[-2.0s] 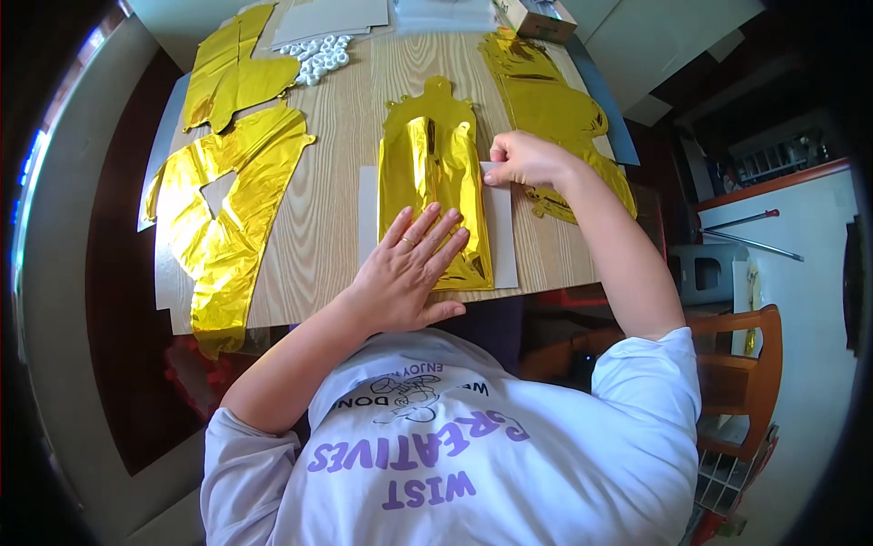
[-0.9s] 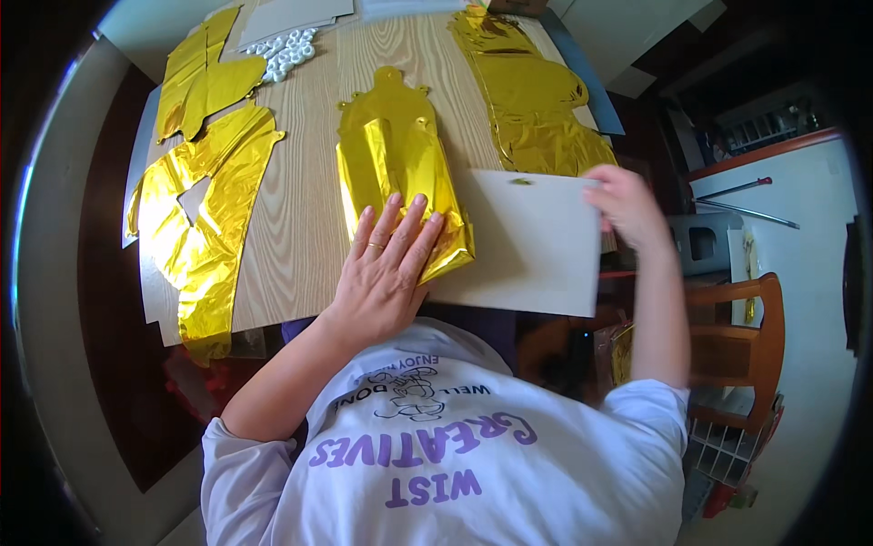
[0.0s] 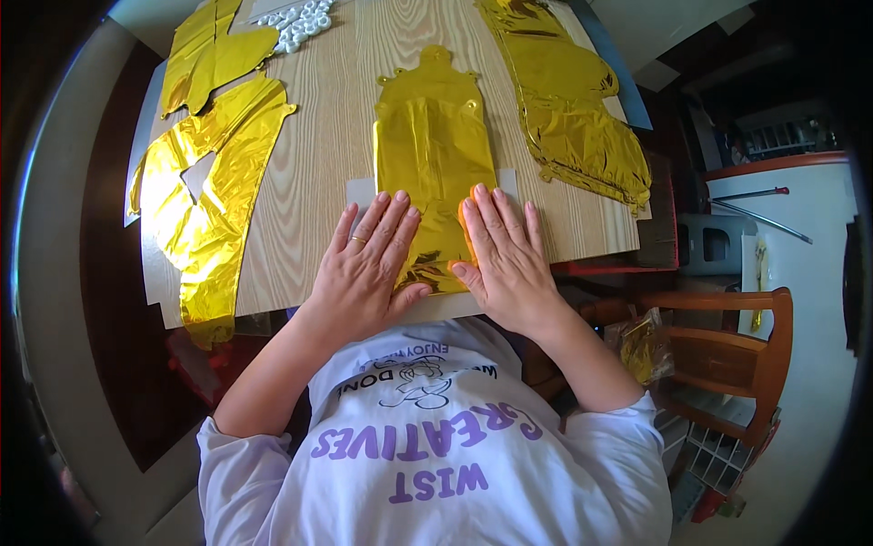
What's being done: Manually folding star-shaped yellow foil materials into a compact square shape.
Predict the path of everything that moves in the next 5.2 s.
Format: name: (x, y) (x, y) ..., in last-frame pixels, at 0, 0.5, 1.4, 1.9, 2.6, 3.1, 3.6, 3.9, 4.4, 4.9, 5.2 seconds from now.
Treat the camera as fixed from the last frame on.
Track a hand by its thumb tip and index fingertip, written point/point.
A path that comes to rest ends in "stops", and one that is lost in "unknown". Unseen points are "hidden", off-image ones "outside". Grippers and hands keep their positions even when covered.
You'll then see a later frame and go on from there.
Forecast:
folded gold foil balloon: (434, 175) (437, 186) (444, 205) (418, 261) (428, 300) (443, 370) (447, 400) (451, 327) (459, 234) (462, 248) (457, 250)
grey cardboard backing card: (434, 248) (434, 248) (440, 287) (427, 337) (431, 373) (441, 404) (436, 406) (438, 354) (448, 254) (442, 261) (435, 263)
left hand: (424, 284)/(411, 210) (419, 249)/(399, 170) (424, 296)/(419, 214) (348, 319)/(346, 305) (380, 327)/(354, 272) (384, 383)/(382, 363) (390, 385)/(376, 383) (364, 277)/(368, 282) (465, 252)/(465, 178) (461, 269)/(465, 195) (485, 268)/(496, 195)

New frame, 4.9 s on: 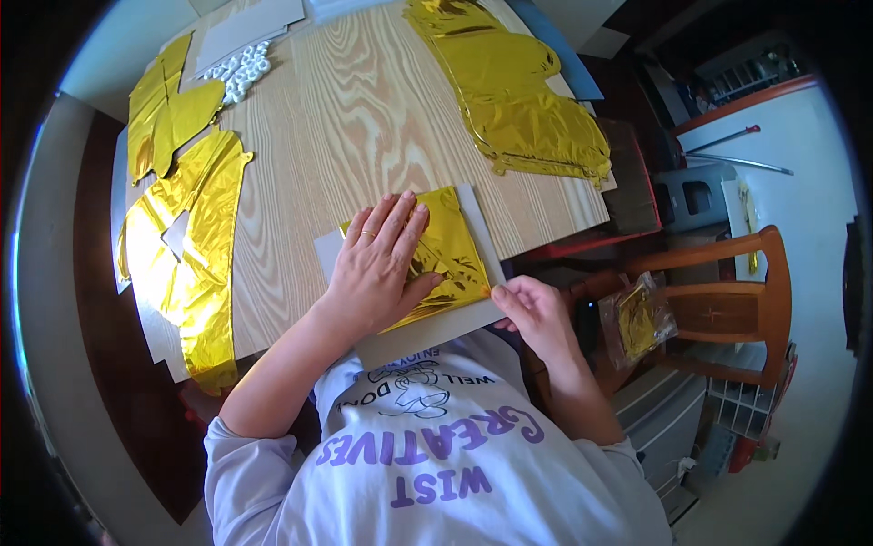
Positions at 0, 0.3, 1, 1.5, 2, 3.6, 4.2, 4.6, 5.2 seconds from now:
folded gold foil balloon: (430, 257) (425, 259) (427, 260) (428, 260) (426, 253) (399, 252) (410, 247) (413, 251) (415, 252)
grey cardboard backing card: (413, 273) (406, 276) (409, 276) (408, 276) (405, 270) (400, 267) (404, 267) (401, 270) (596, 127)
left hand: (432, 276)/(421, 207) (454, 271)/(449, 200) (455, 273)/(438, 202) (456, 273)/(431, 198) (450, 271)/(432, 191) (391, 271)/(338, 200) (433, 278)/(386, 204) (428, 279)/(387, 202) (425, 280)/(384, 202)
right hand: (492, 288)/(498, 306) (479, 283)/(482, 298) (486, 275)/(483, 288) (490, 276)/(482, 286) (487, 269)/(481, 275) (421, 259)/(428, 188) (422, 257)/(429, 185) (483, 292)/(476, 305) (648, 205)/(637, 199)

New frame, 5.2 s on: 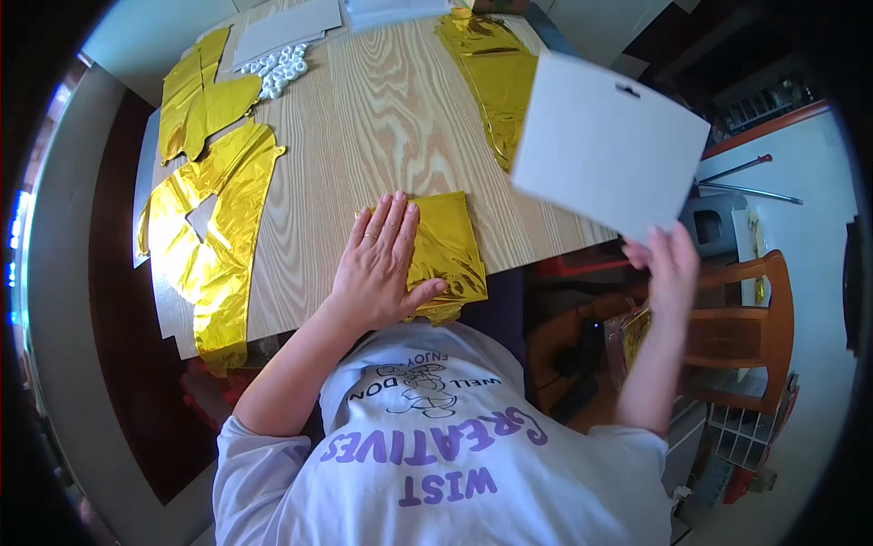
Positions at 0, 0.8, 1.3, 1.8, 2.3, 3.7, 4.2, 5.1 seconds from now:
folded gold foil balloon: (434, 254) (413, 235) (398, 203) (407, 232) (406, 230) (402, 224) (403, 222) (410, 212)
grey cardboard backing card: (608, 147) (395, 206) (388, 197) (393, 225) (385, 217) stops
left hand: (441, 281)/(408, 205) (421, 254)/(385, 184) (370, 212)/(339, 154) (392, 306)/(393, 253) (386, 295)/(390, 260) (395, 295)/(392, 244) (391, 283)/(393, 251) (381, 252)/(381, 237)
right hand: (655, 224)/(645, 218) (461, 179)/(470, 164) (421, 172)/(406, 140) (438, 210)/(425, 173) (437, 203)/(423, 167) (426, 201)/(413, 158) (425, 201)/(413, 157) (462, 276)/(460, 278)

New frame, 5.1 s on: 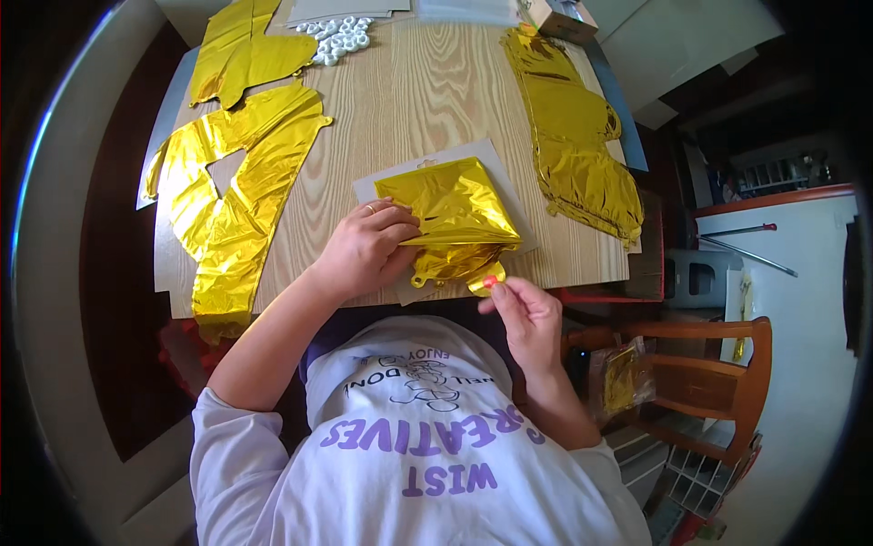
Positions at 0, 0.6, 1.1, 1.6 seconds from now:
folded gold foil balloon: (450, 216) (443, 195) (450, 218) (433, 224)
left hand: (411, 248)/(415, 233) (411, 198)/(409, 191) (422, 276)/(420, 240) (437, 261)/(415, 182)
right hand: (491, 289)/(485, 290) (451, 253)/(445, 224) (487, 298)/(488, 288) (440, 215)/(444, 161)

